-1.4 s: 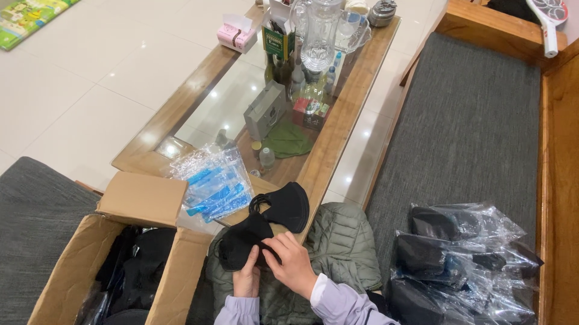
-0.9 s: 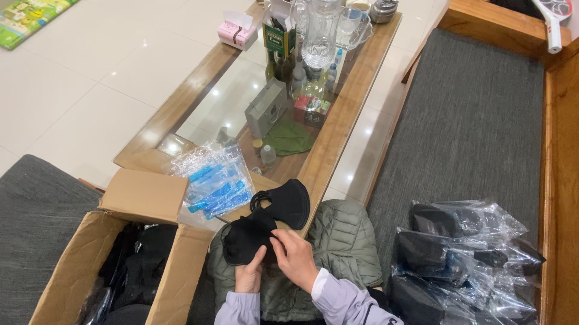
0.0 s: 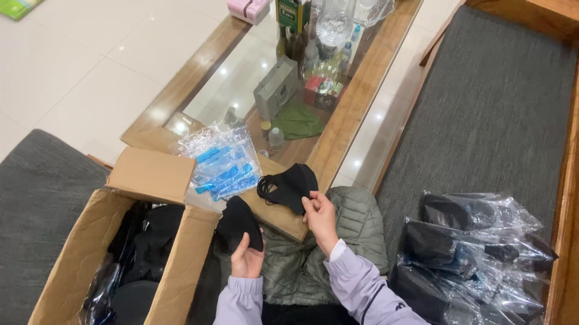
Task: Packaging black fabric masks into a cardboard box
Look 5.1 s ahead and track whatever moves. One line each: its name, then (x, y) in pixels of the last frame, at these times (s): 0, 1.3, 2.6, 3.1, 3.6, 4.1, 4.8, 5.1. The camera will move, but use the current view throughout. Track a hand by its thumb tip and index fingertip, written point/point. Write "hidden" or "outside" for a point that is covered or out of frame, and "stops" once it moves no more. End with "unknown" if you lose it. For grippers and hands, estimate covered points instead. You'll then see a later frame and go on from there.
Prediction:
stack of black fabric masks: (238, 226) (255, 224) (257, 228) (252, 225) (240, 225) (245, 225) (256, 226) (258, 227)
black fabric mask: hidden hidden hidden (259, 221) (286, 190) (287, 190) (294, 185) (294, 185)
left hand: (247, 246)/(250, 234) (268, 228)/(253, 216) (277, 233)/(263, 216) (269, 232)/(252, 216) (248, 231)/(251, 221) (255, 233)/(250, 219) (271, 233)/(254, 216) (276, 234)/(259, 215)
right hand: (302, 203)/(304, 198) (297, 202)/(302, 187) (276, 216)/(276, 208) (281, 220)/(281, 215) (301, 195)/(304, 195) (301, 199)/(304, 182) (282, 208)/(283, 191) (279, 212)/(277, 197)

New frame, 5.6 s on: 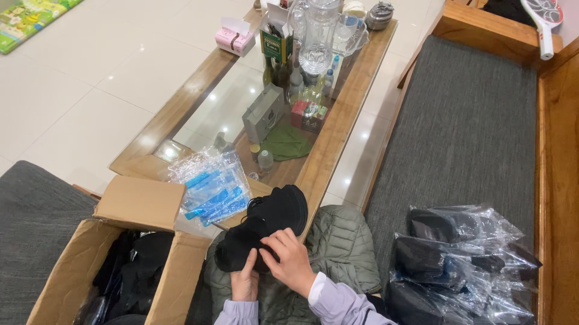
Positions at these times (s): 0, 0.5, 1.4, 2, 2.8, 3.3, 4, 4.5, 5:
black fabric mask: (244, 244) (251, 238) (277, 209) (277, 209) (280, 206) (280, 206) (280, 206) hidden hidden
black fabric mask: hidden hidden hidden hidden hidden hidden (250, 241) (273, 211) (275, 211)
left hand: (254, 251)/(241, 238) (257, 254)/(241, 238) (249, 251)/(256, 242) (255, 249)/(263, 243) (264, 255)/(249, 240) (265, 255)/(253, 241) (261, 256)/(246, 240) (242, 253)/(249, 241) (249, 253)/(249, 240)
right hand: (261, 247)/(263, 243) (273, 234)/(274, 236) (292, 216)/(295, 199) (290, 217)/(291, 201) (269, 232)/(269, 211) (265, 238)/(267, 232) (273, 241)/(273, 243) (290, 213)/(293, 206) (289, 216)/(295, 197)

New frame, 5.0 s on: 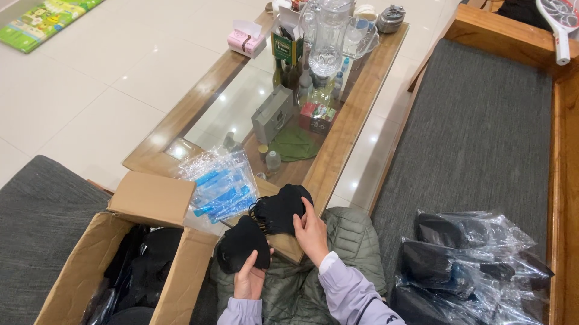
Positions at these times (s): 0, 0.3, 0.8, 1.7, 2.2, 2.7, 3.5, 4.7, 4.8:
black fabric mask: hidden hidden hidden hidden (250, 242) (255, 240) (285, 210) (280, 209) (279, 208)
left hand: (256, 251)/(256, 238) (256, 251)/(262, 241) (260, 248)/(262, 240) (272, 256)/(259, 240) (264, 250)/(253, 238) (269, 255)/(254, 237) (258, 253)/(260, 247) (267, 251)/(262, 240) (267, 251)/(258, 237)
right hand: (296, 216)/(302, 197) (296, 216)/(300, 198) (297, 214)/(299, 200) (272, 235)/(270, 227) (271, 250)/(274, 247) (276, 245)/(281, 247) (299, 217)/(300, 214) (288, 224)/(289, 203) (287, 226)/(289, 204)

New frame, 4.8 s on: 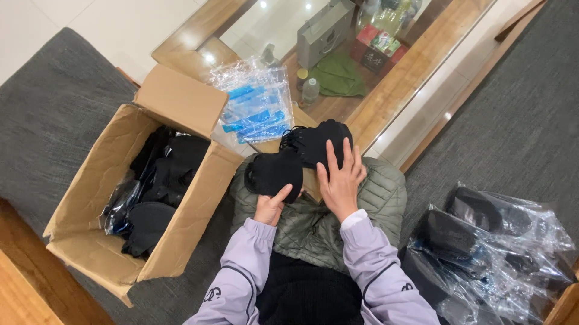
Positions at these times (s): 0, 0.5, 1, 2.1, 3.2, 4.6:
black fabric mask: hidden hidden (273, 171) (317, 146) (327, 146) (327, 146)
right hand: (320, 165)/(327, 142) (301, 190)/(303, 168) (291, 194)/(291, 179) (331, 161)/(348, 146) (304, 179)/(308, 165) (304, 184)/(300, 179)

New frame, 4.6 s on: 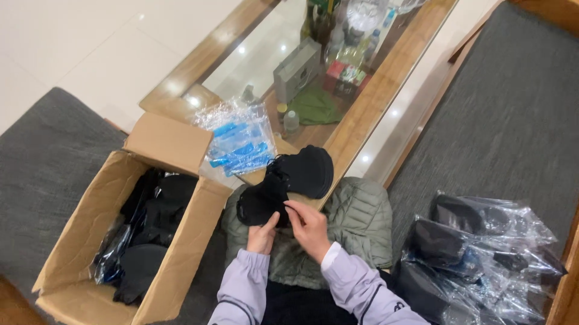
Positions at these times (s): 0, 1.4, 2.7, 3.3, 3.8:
black fabric mask: (266, 197) (302, 171) (307, 170) stops
right hand: (289, 208)/(285, 203) (308, 187)/(316, 171) (283, 217)/(282, 206) (291, 206)/(289, 205) (292, 197)/(288, 193)

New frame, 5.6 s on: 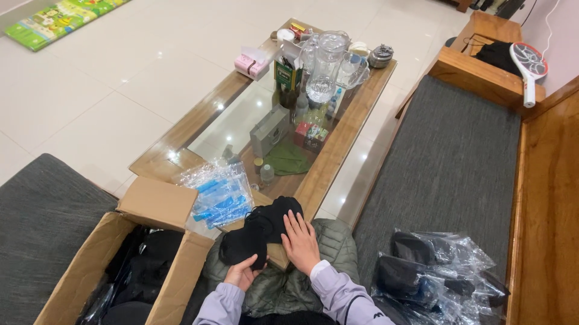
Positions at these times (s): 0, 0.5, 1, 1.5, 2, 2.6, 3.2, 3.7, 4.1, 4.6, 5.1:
stack of black fabric masks: (243, 246) (243, 252) (242, 248) (241, 251) (239, 253) (228, 258) (240, 254) (245, 253) (246, 252) (244, 253) (242, 254)
black fabric mask: hidden hidden hidden (247, 244) (251, 239) (273, 226) (278, 221) stops
left hand: (257, 254)/(262, 247) (258, 260)/(260, 254) (259, 255)/(259, 255) (263, 260)/(257, 252) (257, 263)/(248, 248) (247, 264)/(238, 254) (257, 262)/(246, 249) (261, 263)/(252, 251) (262, 261)/(263, 255) (260, 261)/(253, 251) (259, 262)/(253, 259)
right hand: (282, 235)/(284, 215) (282, 235)/(284, 215) (264, 254)/(265, 234) (266, 255)/(266, 250) (272, 245)/(268, 243) (293, 231)/(295, 226) (286, 236)/(288, 221) stops

